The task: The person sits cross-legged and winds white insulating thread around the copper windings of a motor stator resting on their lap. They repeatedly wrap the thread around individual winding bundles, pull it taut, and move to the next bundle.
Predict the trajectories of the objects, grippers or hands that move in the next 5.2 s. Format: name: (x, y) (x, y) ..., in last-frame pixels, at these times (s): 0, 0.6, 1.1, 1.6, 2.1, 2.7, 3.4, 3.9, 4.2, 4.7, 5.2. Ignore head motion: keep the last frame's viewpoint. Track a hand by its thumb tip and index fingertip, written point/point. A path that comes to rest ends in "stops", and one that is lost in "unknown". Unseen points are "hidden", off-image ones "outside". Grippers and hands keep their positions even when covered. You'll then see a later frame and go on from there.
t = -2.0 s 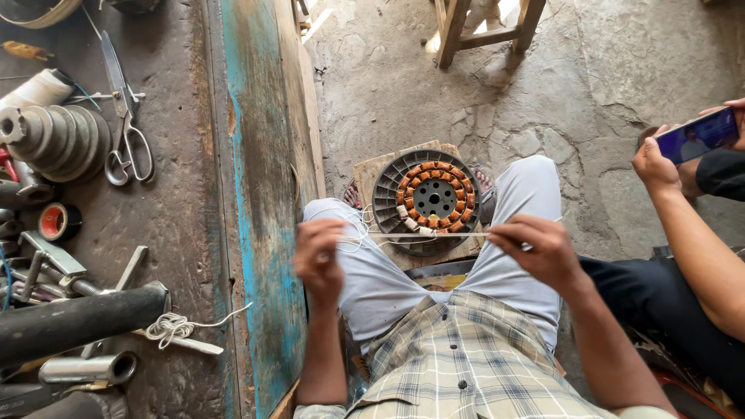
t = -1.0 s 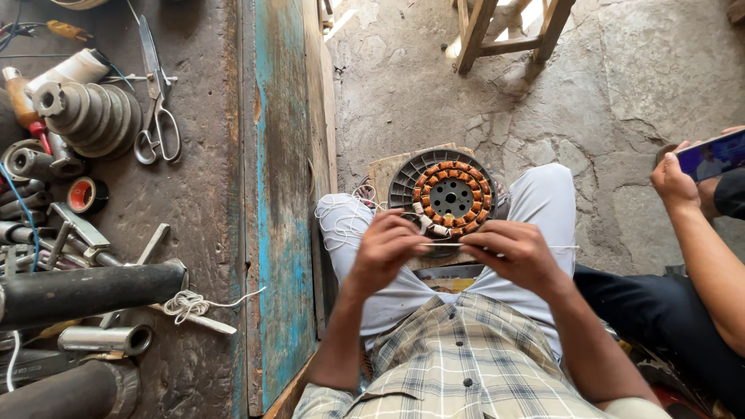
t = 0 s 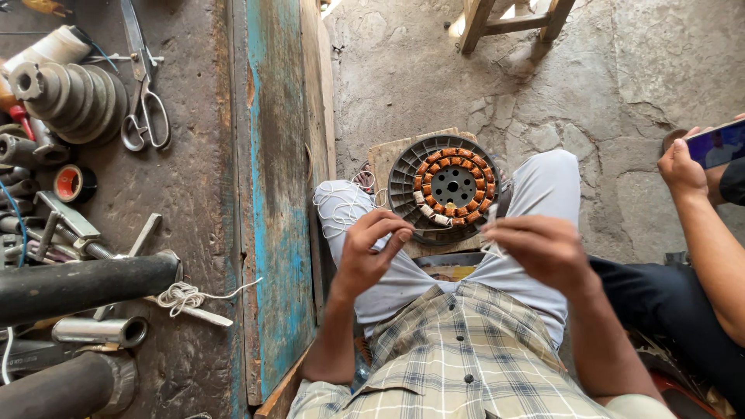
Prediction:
white insulating thread: (442, 230) (454, 253) (455, 245) (463, 243) (459, 243) (414, 231) (405, 231) (355, 211) (354, 210) (445, 230) (429, 245)
left hand: (416, 241)/(417, 230) (451, 262)/(453, 243) (435, 251)/(439, 237) (438, 250)/(441, 239) (444, 252)/(446, 244) (430, 247)/(436, 258) (445, 245)/(445, 237) (456, 239)/(452, 224) (458, 241)/(466, 231) (452, 251)/(451, 235) (437, 288)/(447, 283)
right hand: (502, 233)/(493, 229) (474, 269)/(464, 258) (478, 249)/(475, 237) (489, 251)/(486, 236) (475, 248)/(474, 235) (503, 240)/(503, 232) (513, 218)/(525, 220) (486, 195)/(495, 192) (477, 190)/(484, 183) (441, 264)/(438, 249) (484, 311)/(472, 277)

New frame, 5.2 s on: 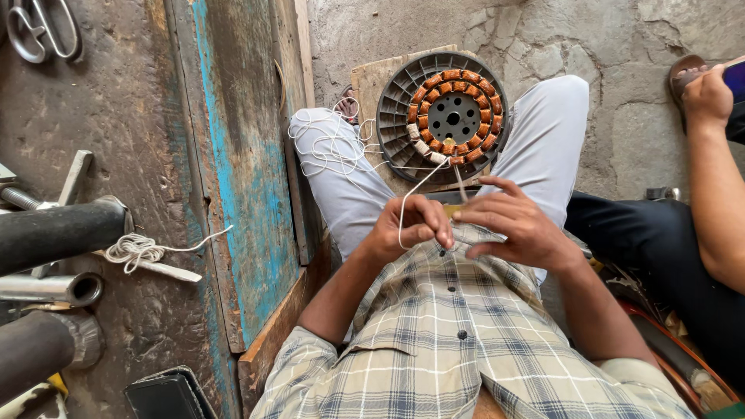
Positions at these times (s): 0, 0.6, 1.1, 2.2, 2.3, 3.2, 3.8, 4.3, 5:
white insulating thread: (419, 186) (437, 178) (431, 176) (438, 181) (439, 179) (472, 161) (454, 164) (470, 163) (452, 167)
left hand: (427, 232)/(438, 226) (430, 205)/(440, 209) (420, 209)/(426, 208) (429, 219)/(433, 220) (428, 220)/(433, 222) (437, 217)/(440, 220) stops
right hand: (472, 253)/(463, 219) (496, 181)/(501, 159) (527, 146)/(535, 130) (511, 162)/(539, 112) (500, 191)/(502, 174) (598, 134)/(635, 96) (542, 152)/(559, 127) (584, 140)/(613, 101) (502, 187)/(513, 152)

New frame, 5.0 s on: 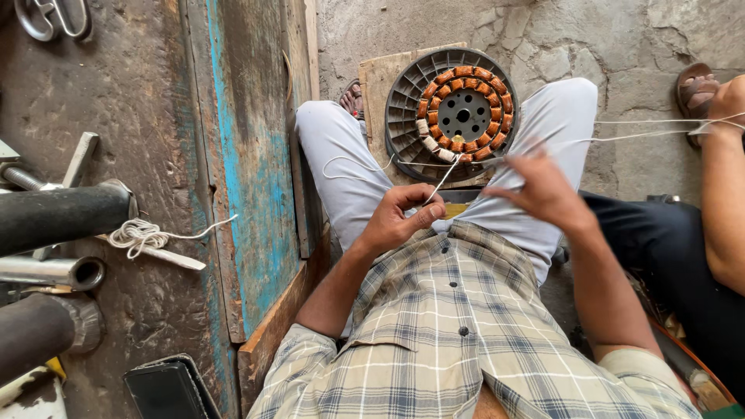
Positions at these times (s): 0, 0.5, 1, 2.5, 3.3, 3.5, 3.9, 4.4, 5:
white insulating thread: (456, 165) (463, 161) (483, 163) (503, 143) (460, 136) (458, 140) (456, 142) (459, 137) (490, 126)
left hand: (439, 213)/(443, 215) (437, 206)/(441, 206) (438, 206)/(441, 205) (454, 175)/(450, 152) (456, 169)/(458, 162) (454, 171)/(463, 167) (452, 170)/(464, 167) (455, 168)/(460, 157) (452, 168)/(460, 158)
right hand: (505, 187)/(517, 153) (553, 149)/(573, 115) unknown

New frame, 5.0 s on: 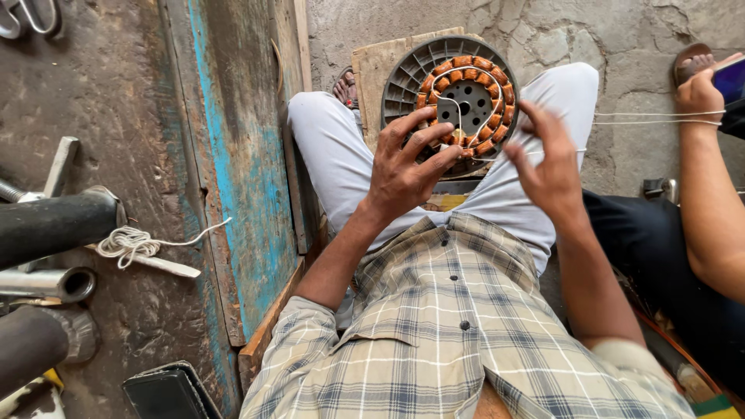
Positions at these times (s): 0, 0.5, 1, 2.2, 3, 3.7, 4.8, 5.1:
white insulating thread: (489, 116) (574, 142) (477, 176) (458, 173) (457, 172) (452, 168) (445, 171) (442, 149)
left hand: (451, 160)/(459, 150) (454, 159)/(457, 150) (453, 159)/(456, 148) (447, 158)/(448, 157) (449, 161)/(456, 153) (427, 150)/(444, 138) (395, 181)/(405, 186) (401, 179)/(373, 142)
right hand: (503, 143)/(523, 101) (651, 151)/(685, 132) (477, 200)/(475, 192) (500, 196)/(485, 218) (497, 197)/(482, 219) (465, 225)/(453, 226) (510, 182)/(515, 173) (510, 165)/(511, 158)

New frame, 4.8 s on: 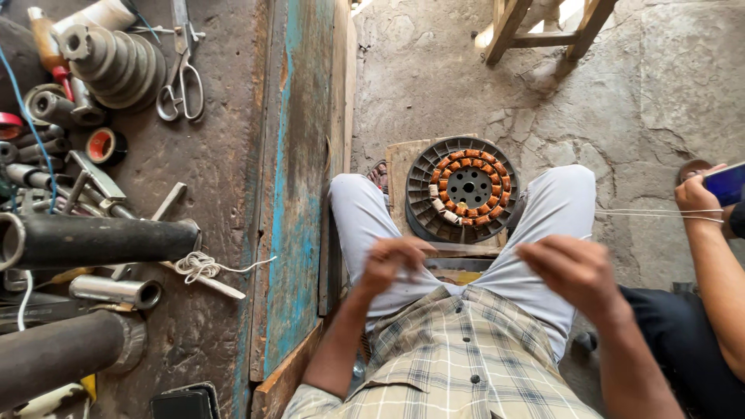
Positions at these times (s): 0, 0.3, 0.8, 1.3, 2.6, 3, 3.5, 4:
white insulating thread: (460, 244) (457, 223) (463, 209) (448, 212) (445, 213) (433, 215) (444, 214) (441, 223)
left hand: (414, 250)/(424, 256) (419, 248)/(397, 213) (346, 213)/(341, 203) (356, 215)/(360, 211) (387, 220)/(376, 196) (355, 203)/(356, 201) (373, 212)/(377, 211) (390, 219)/(392, 218)
right hand: (521, 258)/(525, 250) (519, 242)/(520, 235) (566, 213)/(573, 207) (534, 223)/(540, 215) (502, 236)/(505, 227) (502, 229)/(507, 220) (516, 219)/(521, 212) (495, 234)/(499, 226)

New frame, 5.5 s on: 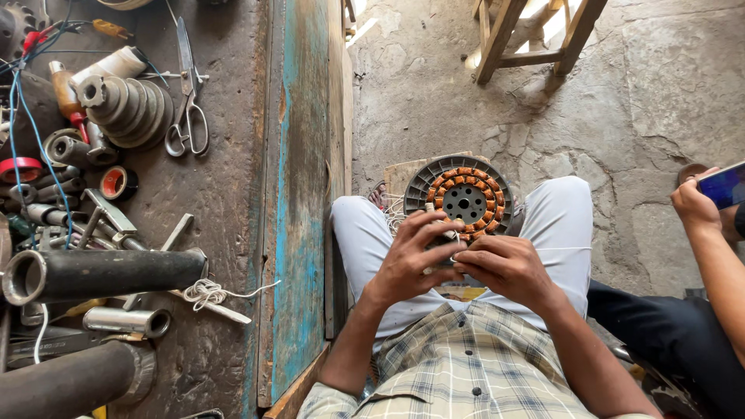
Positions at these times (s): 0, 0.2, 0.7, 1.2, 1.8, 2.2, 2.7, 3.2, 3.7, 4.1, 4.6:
white insulating thread: (456, 242) (440, 231) (451, 244) (453, 236) (468, 250) (462, 254) (459, 252) (468, 276) (464, 276) (463, 275) (462, 270)
left hand: (449, 269)/(446, 242) (392, 228)/(393, 228) (422, 245)/(421, 243) (337, 251)/(350, 258) (429, 253)/(434, 242) (457, 267)/(459, 256) (468, 277)/(467, 263) (455, 274)/(463, 267) (445, 250)/(446, 237) (449, 252)/(449, 240) (457, 256)/(455, 241)
right hand: (469, 264)/(469, 255) (498, 244)/(500, 236) (486, 253)/(487, 244) (560, 221)/(562, 211) (497, 282)/(479, 266) (472, 268)/(468, 254) (474, 265)/(481, 255) (485, 254)/(490, 246) (487, 235)/(492, 233) (492, 235)/(497, 234) (475, 220)/(480, 218)

